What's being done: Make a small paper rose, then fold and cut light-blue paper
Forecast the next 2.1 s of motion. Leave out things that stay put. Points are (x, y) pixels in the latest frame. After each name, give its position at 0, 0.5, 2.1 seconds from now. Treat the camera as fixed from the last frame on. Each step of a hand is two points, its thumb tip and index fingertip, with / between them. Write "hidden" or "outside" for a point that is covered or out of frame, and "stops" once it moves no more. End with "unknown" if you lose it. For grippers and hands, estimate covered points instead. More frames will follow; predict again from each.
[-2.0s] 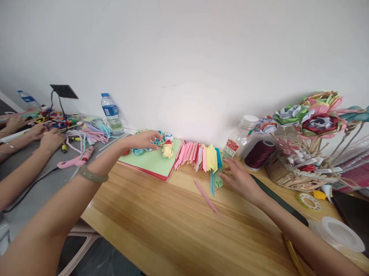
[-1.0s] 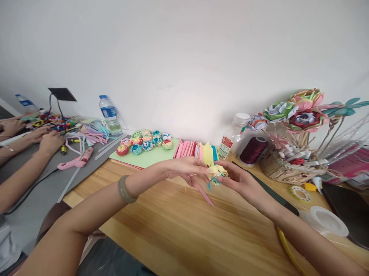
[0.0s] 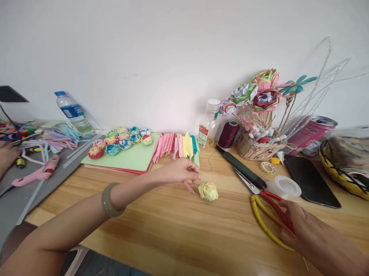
red and yellow handled scissors: (261, 215) (274, 221) (228, 201)
left hand: (205, 180)/(199, 181) (208, 180)/(206, 181) (213, 184)/(215, 187)

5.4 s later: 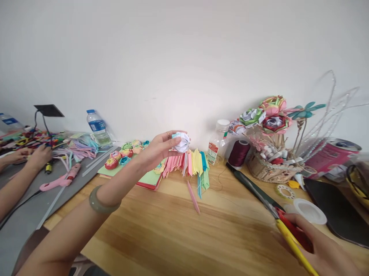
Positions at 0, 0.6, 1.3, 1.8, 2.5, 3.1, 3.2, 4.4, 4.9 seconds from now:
white and blue paper rose: (181, 142) (234, 165) (254, 178) (252, 179) (251, 178) (249, 177) (249, 178) (257, 181) (266, 198)
red and yellow handled scissors: hidden (266, 220) (284, 204) (288, 204) (290, 200) (286, 202) (285, 199) (290, 212) (283, 220)
left hand: (182, 138)/(187, 134) (234, 159)/(234, 156) (251, 168)/(255, 173) (244, 164)/(255, 172) (241, 159)/(254, 171) (241, 159)/(252, 170) (242, 159)/(253, 171) (257, 161)/(267, 164) (283, 175)/(258, 196)

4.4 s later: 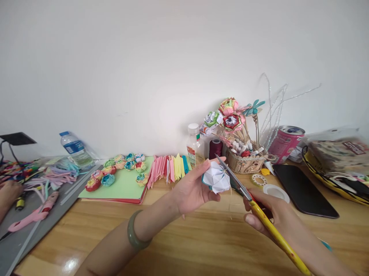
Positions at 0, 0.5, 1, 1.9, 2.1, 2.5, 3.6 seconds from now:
white and blue paper rose: (217, 177) (220, 190) (219, 193) (207, 167) (210, 175) (214, 185) (220, 192)
red and yellow handled scissors: (249, 199) (244, 208) (246, 211) (245, 229) (243, 226) (251, 216) (259, 211)
left hand: (212, 159)/(225, 160) (225, 169)/(217, 191) (229, 173)/(220, 193) (218, 175)/(216, 156) (226, 191)/(222, 167) (233, 205)/(224, 175) (234, 218)/(226, 181)
right hand: (234, 210)/(252, 216) (237, 226)/(230, 213) (235, 229)/(235, 224) (242, 234)/(234, 261) (238, 228)/(225, 242) (235, 228)/(245, 212) (250, 212)/(269, 210)

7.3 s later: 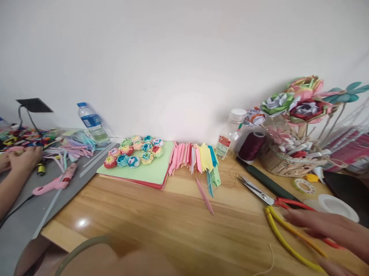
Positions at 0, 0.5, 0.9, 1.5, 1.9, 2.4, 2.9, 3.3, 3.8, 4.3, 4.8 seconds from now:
folded pink paper strip: (205, 196) (205, 196) (205, 196) (209, 175) (209, 181) stops
bunch of folded green and blue paper strips: (213, 179) (213, 179) (213, 179) (220, 167) (220, 171) (229, 166) (213, 178) (207, 181) (200, 180) (195, 174) (200, 174)
folded green paper strip: hidden hidden hidden hidden (224, 176) (216, 181) stops

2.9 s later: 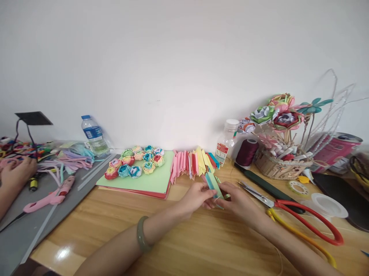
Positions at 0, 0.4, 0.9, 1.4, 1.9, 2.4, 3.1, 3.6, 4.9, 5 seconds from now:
bunch of folded green and blue paper strips: (213, 186) (208, 189) (201, 189) (196, 182) (200, 182) (207, 178) (205, 183) stops
folded yellow paper strip: hidden hidden (215, 154) (216, 152) (213, 157) (214, 162) (213, 168) stops
left hand: (220, 189)/(220, 195) (212, 190)/(212, 190) (210, 187)/(209, 186) (200, 185)/(198, 175) (204, 183)/(204, 176) (201, 186)/(207, 181) (153, 190)/(156, 182) unknown
right hand: (215, 199)/(211, 195) (217, 179)/(217, 180) (223, 162)/(221, 163) (212, 161)/(213, 167) (210, 167)/(213, 169) (209, 171)/(215, 181) (170, 193)/(171, 192) (169, 192)/(167, 186) (161, 184)/(162, 178) (161, 184)/(162, 178)

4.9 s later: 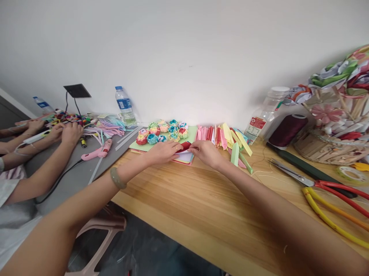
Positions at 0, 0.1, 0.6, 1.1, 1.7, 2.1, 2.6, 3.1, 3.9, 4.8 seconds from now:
light-blue paper sheet: hidden hidden hidden hidden (185, 157) (185, 157) (185, 157) (185, 157) (182, 152) (180, 149)
left hand: (179, 157)/(182, 149) (180, 158)/(182, 149) (179, 156)/(181, 149) (178, 159)/(182, 147) (176, 153)/(179, 146) (177, 150)/(180, 146) (176, 152)/(179, 140) (173, 143)/(180, 135) (176, 144)/(183, 138) (171, 146)/(179, 144)
right hand: (188, 153)/(188, 149) (188, 153)/(188, 148) (187, 149)/(188, 145) (187, 147)/(187, 142) (196, 159)/(192, 158) (196, 159)/(189, 156) (193, 157)/(183, 148) (190, 161)/(186, 153) (192, 157)/(188, 158) (187, 154)/(187, 150)

